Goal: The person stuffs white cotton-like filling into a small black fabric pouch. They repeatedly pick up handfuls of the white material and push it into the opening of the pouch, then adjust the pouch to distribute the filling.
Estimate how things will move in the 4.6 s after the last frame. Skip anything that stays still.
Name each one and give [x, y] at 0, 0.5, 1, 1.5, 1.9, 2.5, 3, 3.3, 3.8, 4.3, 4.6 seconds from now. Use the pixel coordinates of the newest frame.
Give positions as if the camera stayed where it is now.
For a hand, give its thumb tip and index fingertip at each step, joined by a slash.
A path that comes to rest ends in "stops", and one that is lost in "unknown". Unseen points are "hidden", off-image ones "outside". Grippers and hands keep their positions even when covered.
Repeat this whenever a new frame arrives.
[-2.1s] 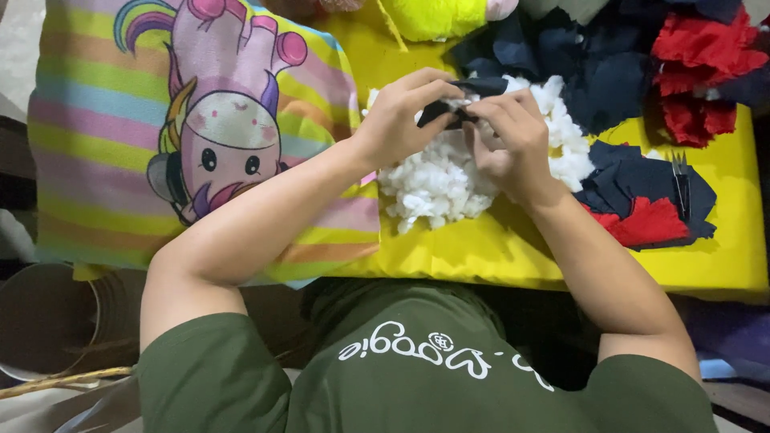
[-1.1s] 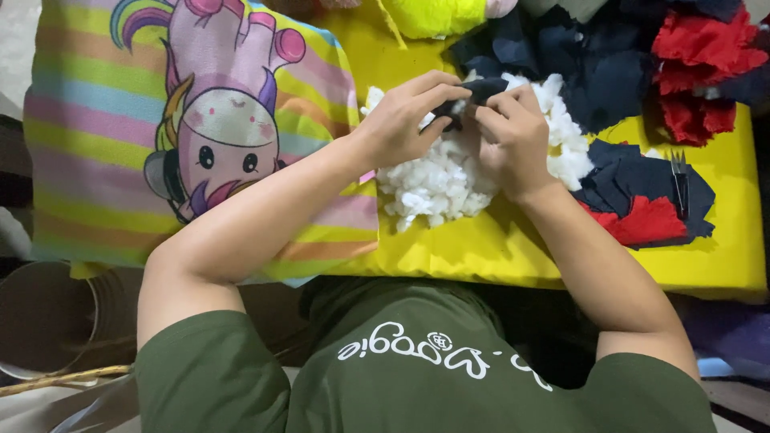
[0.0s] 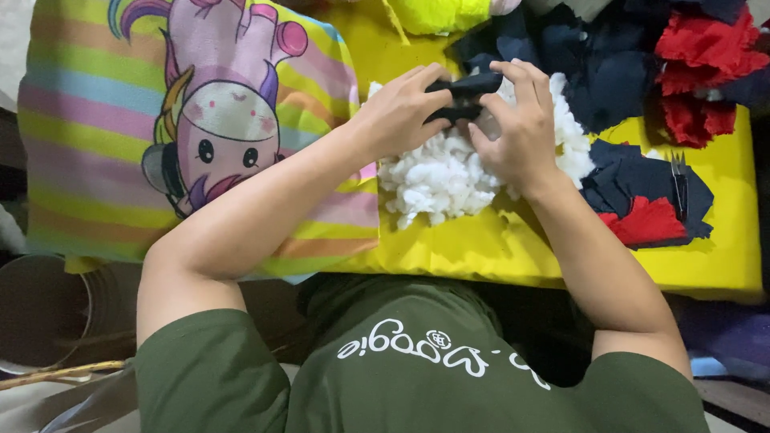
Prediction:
small black fabric pouch: [460, 96] [460, 99] [436, 50] [452, 76] [454, 86] [456, 87] [455, 92] [455, 92] [453, 99] stops
tuft of white filling: hidden hidden [504, 87] [507, 83] [483, 90] [487, 94] [483, 97] [482, 96] [479, 107] [464, 113] [451, 112]
left hand: [448, 121]/[443, 107] [451, 130]/[468, 100] [438, 81]/[446, 44] [450, 101]/[459, 69] [442, 117]/[455, 93] [446, 116]/[462, 83] [447, 121]/[464, 88] [444, 123]/[463, 90] [464, 130]/[466, 97] [452, 135]/[463, 109] [454, 135]/[466, 100]
right hand: [467, 116]/[478, 99] [470, 116]/[479, 106] [500, 90]/[510, 59] [522, 79]/[517, 76] [493, 100]/[487, 87] [482, 107]/[488, 76] [480, 99]/[482, 87] [483, 105]/[490, 94] [491, 115]/[486, 98] [479, 116]/[471, 110] [474, 114]/[468, 105]

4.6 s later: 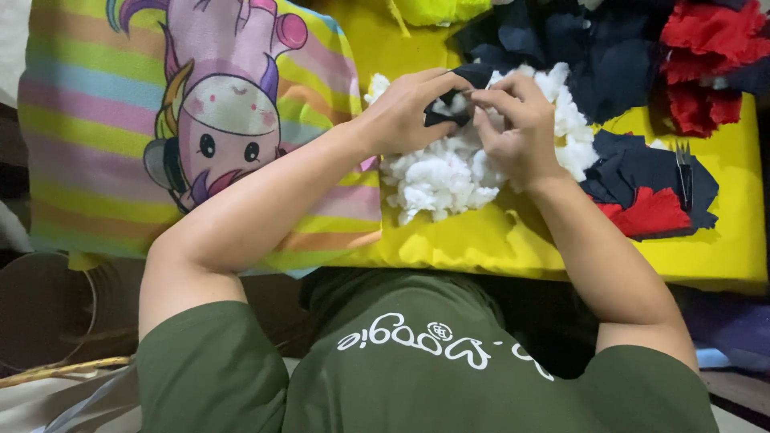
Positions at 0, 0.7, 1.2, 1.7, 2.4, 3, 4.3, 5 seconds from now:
small black fabric pouch: [456, 96] [452, 89] [454, 91] [455, 94] [461, 96] [472, 87] [452, 85] [451, 71]
left hand: [456, 128]/[468, 92] [453, 113]/[466, 51] [447, 113]/[466, 50] [438, 117]/[469, 62] [444, 92]/[470, 72] [448, 114]/[475, 80] [454, 93]/[455, 78] [445, 62]/[453, 53]
right hand: [477, 107]/[471, 97] [477, 90]/[471, 86] [468, 112]/[464, 102] [445, 128]/[453, 118] [451, 133]/[448, 110] [462, 106]/[470, 92] [485, 88]/[477, 86] [478, 95]/[477, 73]

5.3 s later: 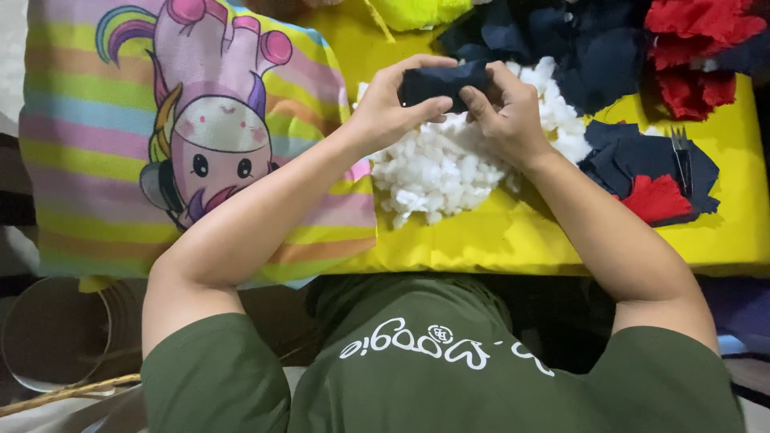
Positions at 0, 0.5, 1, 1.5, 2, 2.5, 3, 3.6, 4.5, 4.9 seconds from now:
small black fabric pouch: [443, 87] [444, 95] [452, 98] [452, 87] [458, 87] [457, 87] [453, 86] [451, 88] [449, 96] [447, 103]
left hand: [451, 101]/[457, 66] [444, 88]/[445, 78] [449, 102]/[450, 81] [449, 100]/[444, 95] [448, 99]/[447, 99] [442, 98]/[443, 90] [445, 96]/[441, 79] [434, 70]/[431, 72] [443, 80]/[437, 77] [444, 86]/[440, 87]
right hand: [462, 93]/[468, 84] [460, 101]/[463, 88] [466, 86]/[464, 105] [459, 94]/[462, 94] [453, 102]/[455, 96] [453, 114]/[454, 85] [455, 102]/[454, 107] [453, 102]/[445, 97] [453, 110]/[458, 114] [465, 87]/[454, 88]

